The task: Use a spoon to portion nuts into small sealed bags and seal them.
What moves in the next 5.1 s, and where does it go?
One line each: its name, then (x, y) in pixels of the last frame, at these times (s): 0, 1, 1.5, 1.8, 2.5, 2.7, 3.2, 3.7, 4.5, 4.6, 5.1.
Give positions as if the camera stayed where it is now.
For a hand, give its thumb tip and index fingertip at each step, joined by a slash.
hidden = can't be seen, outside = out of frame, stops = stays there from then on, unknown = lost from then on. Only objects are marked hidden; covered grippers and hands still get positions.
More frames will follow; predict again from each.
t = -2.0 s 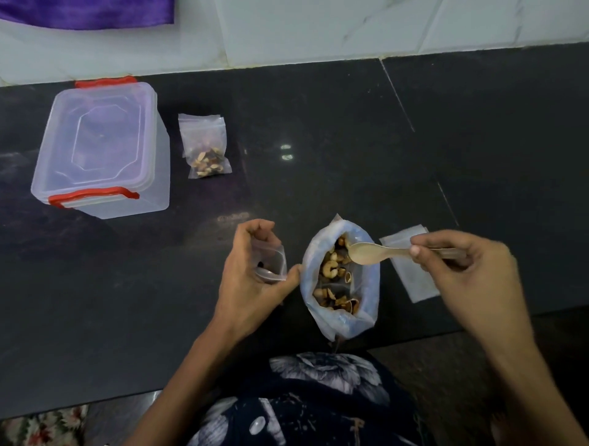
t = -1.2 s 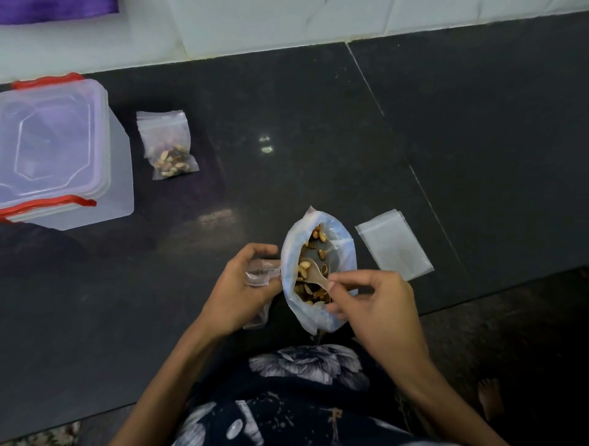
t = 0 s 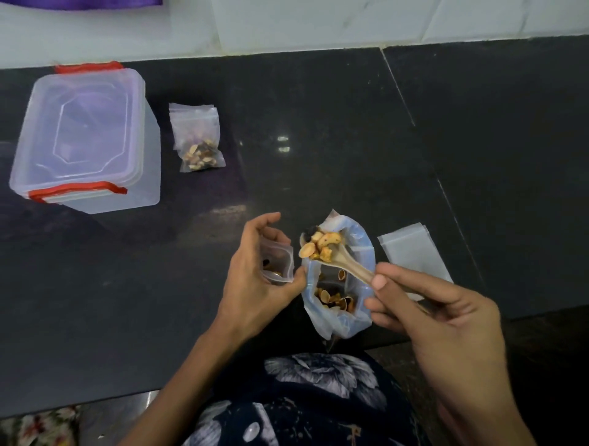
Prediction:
wooden spoon: (361, 272) (368, 246) (349, 259) (348, 244) (346, 283) (356, 286) (350, 302) (351, 308) (309, 260) (292, 255) (312, 259)
small clear zip bag: (276, 261) (270, 268) (281, 269) (278, 266) (278, 265) (276, 273) (283, 289) (279, 294) (271, 258) stops
left hand: (316, 268)/(284, 213) (306, 276)/(266, 213) (312, 287)/(282, 227) (307, 283)/(283, 231) (303, 284)/(284, 232) (299, 291)/(286, 240) (317, 305)/(300, 264) (309, 304)/(292, 261) (299, 262)/(269, 210) (302, 264)/(267, 209) (298, 261)/(261, 206)
right hand: (377, 284)/(377, 265) (377, 259)/(378, 239) (363, 282)/(354, 267) (361, 266)/(353, 253) (359, 301)/(349, 290) (367, 299)/(357, 285) (358, 289)/(342, 293) (362, 303)/(345, 302) (315, 271)/(303, 251) (301, 281)/(293, 252) (325, 289)/(324, 257)

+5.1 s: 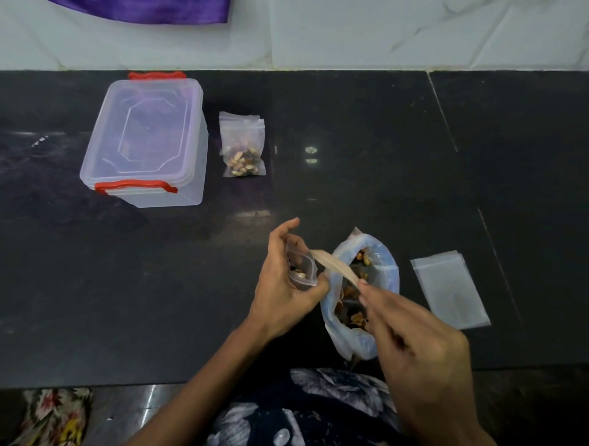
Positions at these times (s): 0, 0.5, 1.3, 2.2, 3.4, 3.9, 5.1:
wooden spoon: (352, 277) (385, 297) (395, 315) stops
small clear zip bag: (302, 269) (297, 275) (267, 202) (219, 221) (231, 194) (241, 191) (249, 164)
left hand: (331, 276)/(301, 218) (290, 255)/(281, 228) (200, 206)/(141, 157) (215, 186)/(218, 180) (211, 165)/(237, 162) (210, 148)/(243, 172) (238, 185)/(232, 147)
right hand: (360, 308)/(363, 276) (396, 293)/(398, 280) (261, 186)/(265, 193) (198, 163)/(187, 170) (240, 150)/(228, 150) (256, 144)/(239, 153) (267, 171)/(267, 163)

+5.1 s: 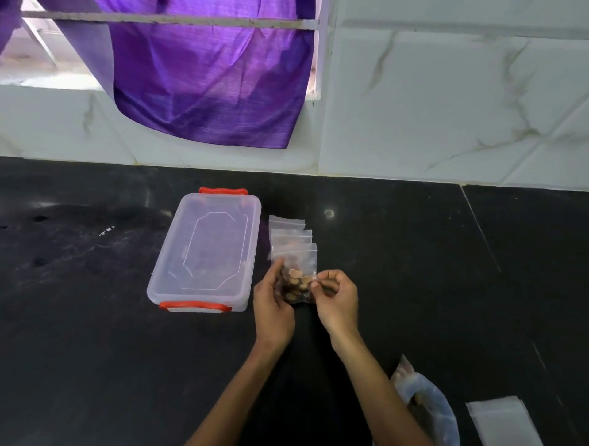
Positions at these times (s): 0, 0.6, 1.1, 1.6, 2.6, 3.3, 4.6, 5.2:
large bluish plastic bag of nuts: (425, 409) (425, 409) (425, 409) (425, 409) (425, 409) (425, 409) (424, 433) (413, 441)
small clear zip bag: (503, 424) (503, 424) (503, 424) outside (319, 399) (302, 425) outside outside
left hand: (285, 297)/(282, 259) (275, 312)/(273, 268) (285, 350)/(297, 304) (300, 408)/(312, 357) (301, 408)/(280, 362) (278, 417)/(275, 433) outside outside
right hand: (313, 283)/(314, 277) (317, 298)/(314, 289) (513, 405)/(510, 388) (506, 445)/outside (375, 392)/(372, 375) (318, 398)/(312, 365) outside outside

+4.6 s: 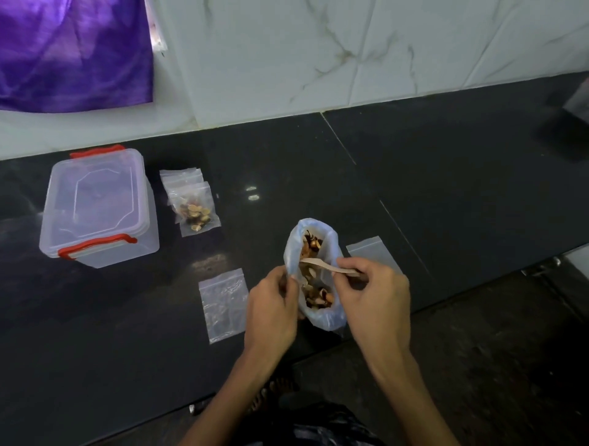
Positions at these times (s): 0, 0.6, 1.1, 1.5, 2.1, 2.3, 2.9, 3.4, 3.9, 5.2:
wooden spoon: (333, 269) (335, 281) (352, 233) (348, 231) (355, 217) (363, 214) (366, 263) (377, 246) (360, 256) (342, 271)
large bluish plastic bag of nuts: (316, 274) (314, 285) (315, 288) (314, 287) (314, 281) (317, 279) (315, 282) (321, 275) (322, 278) (325, 272)
left hand: (295, 271)/(306, 274) (295, 274)/(301, 280) (302, 251)/(290, 236) (292, 247)/(298, 242) (290, 244)/(293, 231) (290, 245)/(292, 232) (298, 300)/(300, 313) (309, 284)/(315, 296) (299, 287)/(299, 304) (206, 283)/(201, 288)
right hand: (333, 269)/(336, 254) (330, 284)/(335, 282) (360, 237)/(361, 237) (321, 249)/(329, 258) (329, 246)/(337, 243) (332, 245)/(339, 245) (330, 304)/(346, 283) (338, 279)/(356, 263) (370, 265)/(362, 292) (270, 243)/(273, 237)

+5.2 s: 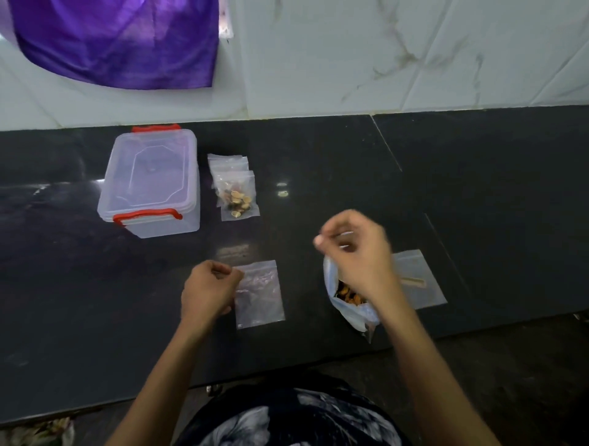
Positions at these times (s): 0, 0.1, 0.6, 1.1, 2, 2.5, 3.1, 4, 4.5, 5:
small clear zip bag: (259, 294) (258, 294) (237, 263) (247, 264) (248, 303) (267, 297) (278, 289) (266, 276) (280, 273) (286, 280)
left hand: (242, 268)/(236, 272) (249, 280)/(239, 284) (236, 256)/(235, 264) (242, 252)/(250, 256) (255, 280)/(250, 296) (261, 283)/(261, 301) (255, 290)/(264, 293) (289, 291)/(280, 244) (301, 293)/(280, 234) (309, 292)/(294, 245)
right hand: (315, 238)/(320, 232) (276, 254)/(270, 245) (243, 251)/(247, 250) (249, 256)/(246, 252) (262, 283)/(263, 268) (280, 295)/(264, 290) (295, 284)/(281, 280) (288, 262)/(283, 257) (294, 258)/(282, 261) (294, 269)/(289, 263)

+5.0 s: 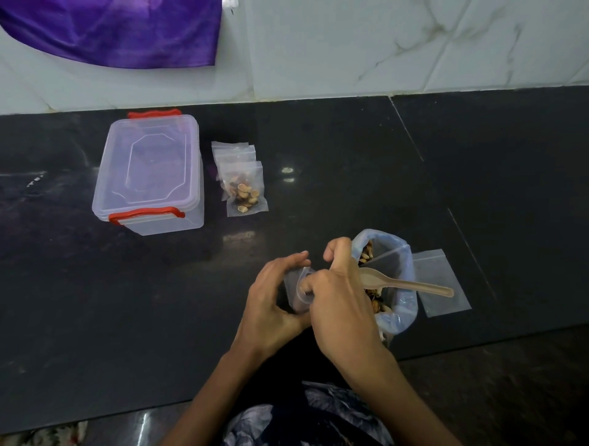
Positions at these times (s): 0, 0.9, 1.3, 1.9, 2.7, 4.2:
small clear zip bag: (299, 289) (309, 275) (303, 273) (331, 276) (324, 276) (327, 268)
left hand: (324, 302)/(308, 250) (283, 281)/(283, 259) (331, 293)/(312, 234) (343, 315)/(322, 226) (335, 301)/(332, 254) (350, 299)/(334, 242)
right hand: (308, 278)/(303, 272) (333, 268)/(319, 273) (312, 261)/(295, 261) (342, 275)/(337, 275) (420, 280)/(415, 276) (435, 297)/(420, 295)

